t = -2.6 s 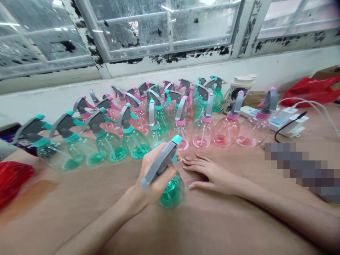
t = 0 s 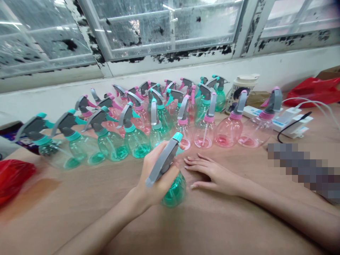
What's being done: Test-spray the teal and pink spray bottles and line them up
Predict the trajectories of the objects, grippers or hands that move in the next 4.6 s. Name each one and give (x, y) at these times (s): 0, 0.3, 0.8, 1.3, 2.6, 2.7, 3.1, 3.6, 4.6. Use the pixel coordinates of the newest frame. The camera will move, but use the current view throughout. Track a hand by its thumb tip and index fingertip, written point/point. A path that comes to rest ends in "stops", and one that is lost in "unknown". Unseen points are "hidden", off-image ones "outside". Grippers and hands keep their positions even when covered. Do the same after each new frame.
teal spray bottle with grey trigger head: (171, 180) (170, 180) (171, 179) (171, 179) outside outside (21, 171) (20, 167) (5, 165)
left hand: (177, 163)/(180, 160) (176, 164)/(175, 163) (176, 163)/(179, 160) (179, 161)/(176, 162) (7, 217)/(1, 208) (9, 203)/(0, 196) (28, 171)/(22, 164) (20, 169)/(8, 163) (59, 165)/(38, 165)

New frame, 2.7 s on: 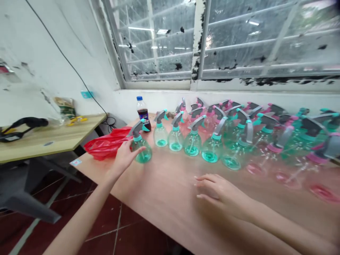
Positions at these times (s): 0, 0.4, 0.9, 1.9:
teal spray bottle with grey trigger head: (141, 145) (145, 132) (146, 130) (144, 127)
left hand: (145, 147)/(139, 141) (147, 134)/(144, 129) (146, 131)/(141, 125) (163, 137)/(151, 132)
right hand: (202, 196)/(196, 189) (189, 189)/(185, 185) (189, 190)/(185, 186) (187, 180)/(185, 177)

